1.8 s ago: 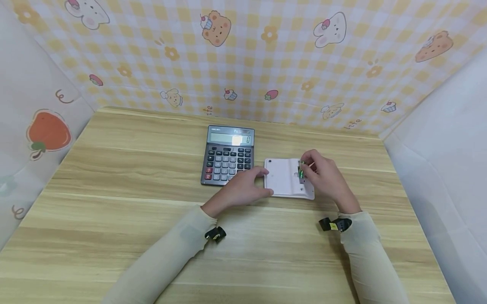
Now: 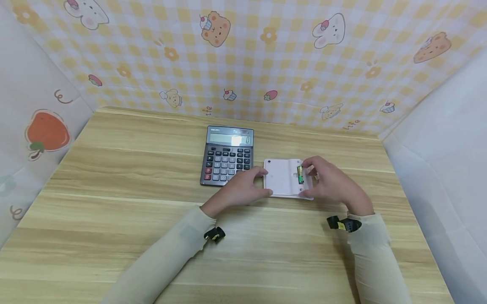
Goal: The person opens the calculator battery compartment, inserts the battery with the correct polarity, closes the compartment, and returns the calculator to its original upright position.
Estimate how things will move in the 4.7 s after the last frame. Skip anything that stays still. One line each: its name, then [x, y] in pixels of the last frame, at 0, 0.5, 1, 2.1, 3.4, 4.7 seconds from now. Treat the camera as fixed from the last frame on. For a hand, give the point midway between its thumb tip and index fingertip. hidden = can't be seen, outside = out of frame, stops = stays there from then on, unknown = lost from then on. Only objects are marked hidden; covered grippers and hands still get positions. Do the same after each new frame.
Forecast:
right hand: [299, 182] [298, 183] [298, 183] [299, 184] [299, 184] [319, 176]

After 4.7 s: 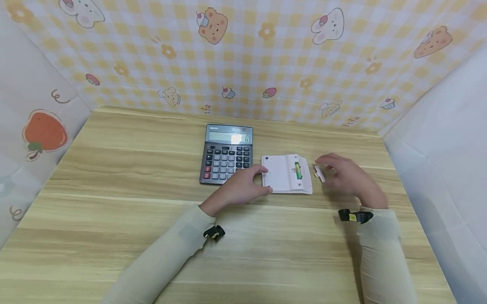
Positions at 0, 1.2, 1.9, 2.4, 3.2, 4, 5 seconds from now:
pink battery cover: [320, 173] [316, 170] [306, 170] [304, 170] [300, 171] stops
right hand: [319, 173] [313, 172] [303, 172] [300, 173] stops

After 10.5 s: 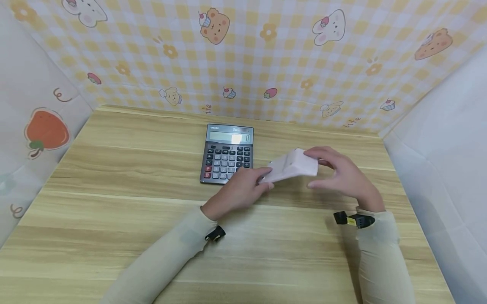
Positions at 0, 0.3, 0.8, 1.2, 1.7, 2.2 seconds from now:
pink calculator: [290, 166] [289, 164] [288, 170] [285, 180] [285, 180] hidden
left hand: [271, 178] [271, 174] [267, 178] [264, 196] [263, 197] unknown
right hand: [304, 169] [313, 157] [310, 157] [301, 165] [300, 175] unknown

